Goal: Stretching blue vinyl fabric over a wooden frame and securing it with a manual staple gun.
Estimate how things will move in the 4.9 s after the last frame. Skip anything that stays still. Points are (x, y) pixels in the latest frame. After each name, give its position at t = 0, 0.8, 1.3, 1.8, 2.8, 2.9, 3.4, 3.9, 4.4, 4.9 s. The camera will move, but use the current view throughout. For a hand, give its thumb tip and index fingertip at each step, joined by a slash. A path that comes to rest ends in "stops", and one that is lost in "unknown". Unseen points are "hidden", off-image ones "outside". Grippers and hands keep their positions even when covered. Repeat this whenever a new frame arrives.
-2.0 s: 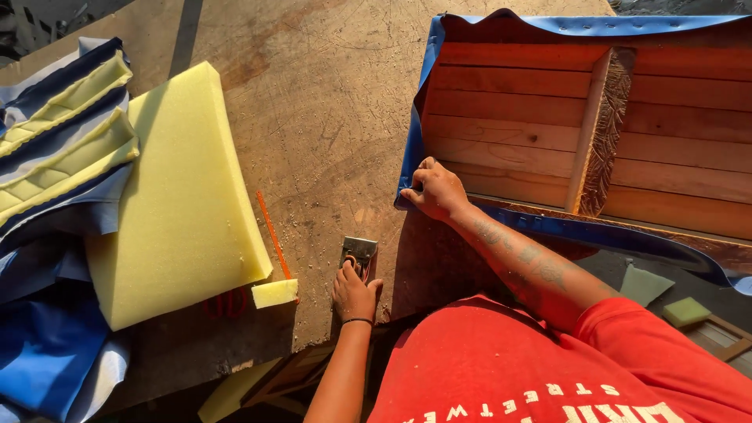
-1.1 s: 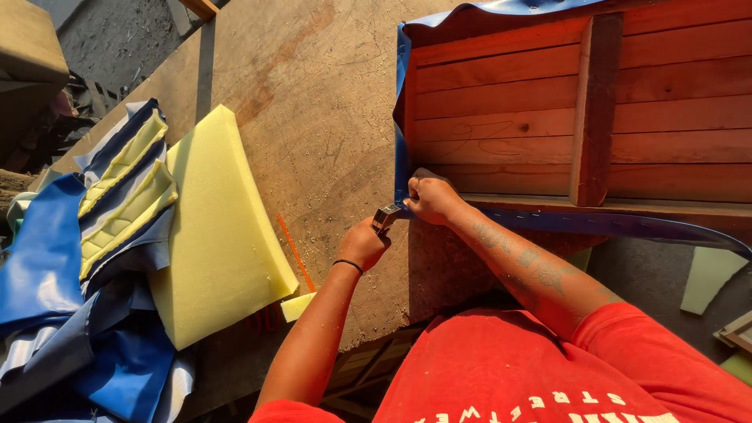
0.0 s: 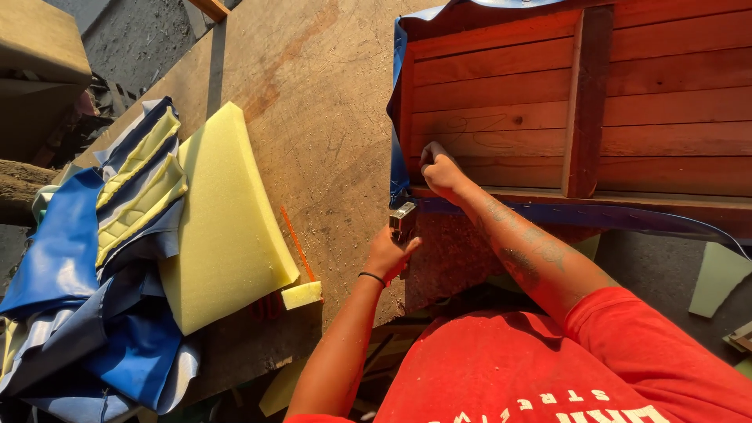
wooden frame covered in blue vinyl: (585, 113) (590, 104) (595, 99) (615, 94) (590, 50) (594, 41) (598, 27) outside (642, 3) (624, 51)
metal staple gun: (401, 228) (359, 267) stops
left hand: (411, 242)/(407, 239) (424, 206)/(407, 181) (460, 165)/(449, 141) (710, 220)/(706, 210) outside outside outside outside outside outside
right hand: (427, 173)/(420, 168) (420, 161)/(415, 151) outside outside outside outside outside outside outside outside

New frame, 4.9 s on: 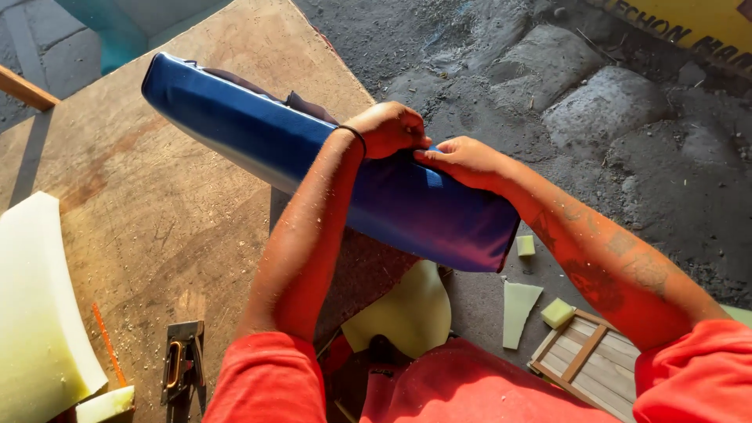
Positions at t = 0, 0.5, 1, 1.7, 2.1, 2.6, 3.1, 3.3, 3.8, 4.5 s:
wooden frame covered in blue vinyl: (329, 167) (330, 159) (323, 159) (316, 205) (304, 251) (314, 256) (325, 250) stops
metal staple gun: (181, 363) (181, 363) (181, 363) (181, 363) (183, 349) (252, 418) (290, 355) (288, 377) (306, 381) (325, 411)
left hand: (426, 132)/(421, 139) (404, 116)/(403, 127) (385, 102)/(385, 101) (280, 299)/(252, 295) (213, 361)/(185, 357) (265, 418)/(264, 421) (298, 370)/(292, 365) (290, 399)/(289, 383) (315, 392)/(308, 381) (330, 416)/(326, 405)
right hand: (422, 156)/(443, 173) (447, 137)/(455, 156) (433, 147)/(444, 170) (411, 209)/(420, 226) (362, 327)/(382, 342) (357, 338)/(372, 352) (357, 342)/(366, 354) (356, 345)/(365, 355) (356, 343)/(365, 352) (350, 340)/(362, 344)

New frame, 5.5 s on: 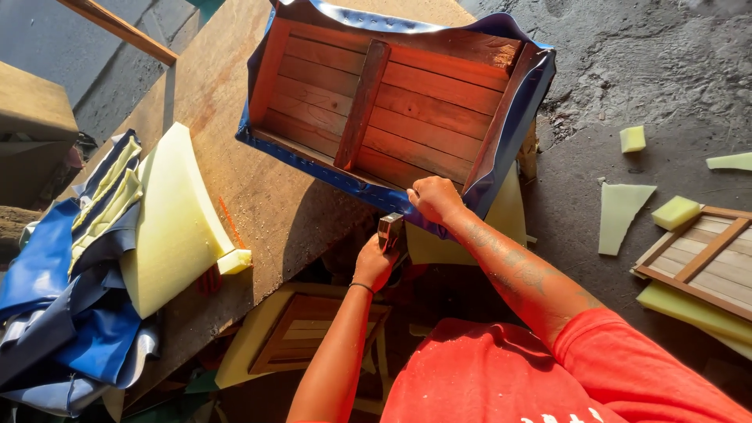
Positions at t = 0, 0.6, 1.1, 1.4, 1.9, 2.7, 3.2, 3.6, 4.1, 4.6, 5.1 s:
wooden frame covered in blue vinyl: (376, 115) (377, 116) (378, 112) (377, 115) (355, 111) (345, 109) (343, 105) (344, 111) (350, 102) (371, 103) (377, 105)
metal staple gun: (390, 235) (409, 243) (419, 246) (414, 260) (305, 260) (263, 234) (263, 234) (263, 234) (279, 228) (384, 228) (442, 226)
left hand: (397, 251)/(396, 246) (413, 262)/(409, 258) (430, 263)/(423, 262) (422, 271)/(420, 273) (325, 263)/(323, 265) (437, 209)/(442, 177) (446, 188)/(437, 189) (383, 193)/(379, 179) (301, 230)/(285, 240) (401, 250)/(395, 246) (435, 251)/(433, 253)
right hand: (409, 194)/(420, 201) (410, 193)/(420, 200) (409, 186)/(420, 197) (408, 187)/(422, 198) (412, 134)/(421, 131) (488, 191)/(482, 196) (471, 197)/(474, 201) (457, 200)/(505, 175) (462, 197)/(505, 163) (458, 207)/(460, 204) (456, 218)/(482, 194)

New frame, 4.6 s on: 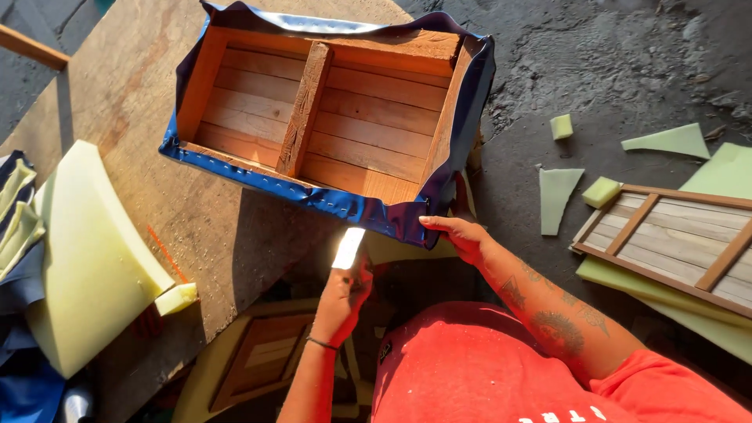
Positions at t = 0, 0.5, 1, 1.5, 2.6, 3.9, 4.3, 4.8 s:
wooden frame covered in blue vinyl: (317, 121) (324, 119) (330, 120) (338, 118) (342, 120) (324, 122) (240, 151) (218, 174)
metal staple gun: (348, 261) (409, 252) (414, 250) (403, 273) (401, 266) (345, 360) (341, 409) (261, 365)
left hand: (367, 278)/(360, 273) (403, 274)/(401, 276) (410, 278)/(407, 277) (406, 298)/(404, 286) (407, 286)/(399, 279) (356, 375)/(352, 369) (349, 396)/(352, 402) (270, 369)/(261, 357)
right hand: (420, 223)/(421, 217) (418, 231)/(440, 200) (416, 223)/(434, 204) (397, 217)/(411, 200) (407, 212)/(414, 207) (429, 233)/(411, 196) (260, 285)/(260, 248) (281, 228)/(253, 212)

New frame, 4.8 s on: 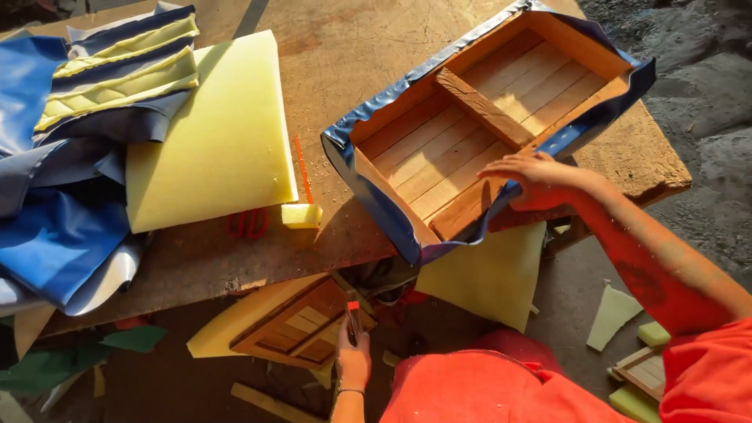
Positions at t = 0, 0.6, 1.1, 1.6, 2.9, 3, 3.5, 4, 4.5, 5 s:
wooden frame covered in blue vinyl: (482, 127) (486, 127) (489, 128) (484, 107) (485, 21) (482, 21) (479, 36) (472, 78) (478, 133) (477, 133)
metal staple gun: (354, 324) (322, 233) (319, 237) (319, 237) (319, 237) (319, 237) (319, 237) (319, 237) (319, 244) (313, 267)
left hand: (363, 334)/(350, 318) (328, 235)/(312, 226) (418, 250)/(405, 225) (397, 211)/(403, 204) (333, 35)/(336, 42) (333, 33)/(335, 42) (335, 38)/(338, 47) (355, 113)/(354, 120) (337, 248)/(315, 239) (330, 258)/(325, 269)
right hand: (503, 204)/(474, 177) (468, 224)/(457, 186) (446, 225)/(432, 214) (440, 195)/(423, 191) (379, 46)/(371, 12) (370, 34)/(362, 8) (380, 37)/(404, 49) (397, 113)/(415, 119) (402, 221)/(407, 220) (400, 207)/(399, 213)

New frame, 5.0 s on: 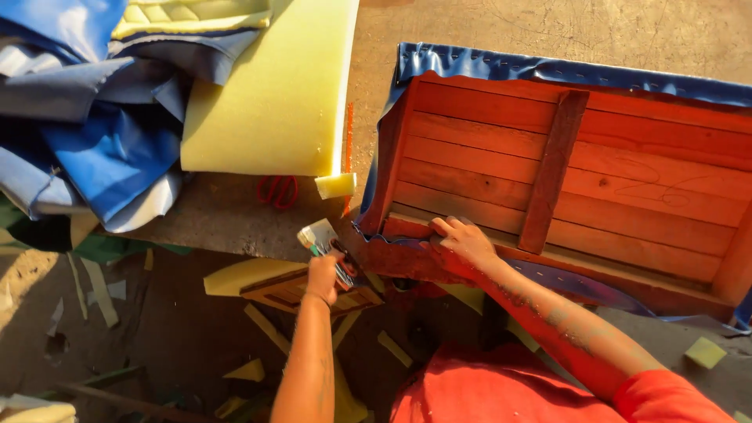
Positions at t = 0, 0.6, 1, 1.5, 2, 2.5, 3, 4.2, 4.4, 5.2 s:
wooden frame covered in blue vinyl: (555, 179) (555, 180) (555, 180) (559, 179) (556, 182) (548, 177) (551, 181) (513, 154) (524, 129) (539, 69)
metal staple gun: (328, 253) (396, 262) (402, 271) (413, 272) (433, 277) (453, 275) (460, 283) (310, 226) stops
left hand: (346, 251)/(339, 259) (404, 276)/(397, 274) (419, 286)/(408, 278) (428, 285)/(416, 278) (441, 291)/(436, 288) (463, 292)/(453, 292) (471, 295)/(460, 293) (398, 187)/(393, 174) (403, 111)/(403, 118) (390, 0)/(391, 15)
right hand: (432, 231)/(429, 236) (433, 226)/(423, 224) (438, 228)/(423, 222) (446, 231)/(423, 209) (461, 218)/(457, 195) (484, 185)/(479, 183) (481, 190)/(479, 183) (418, 196)/(412, 170) (419, 145)/(425, 122) outside/(435, 21)

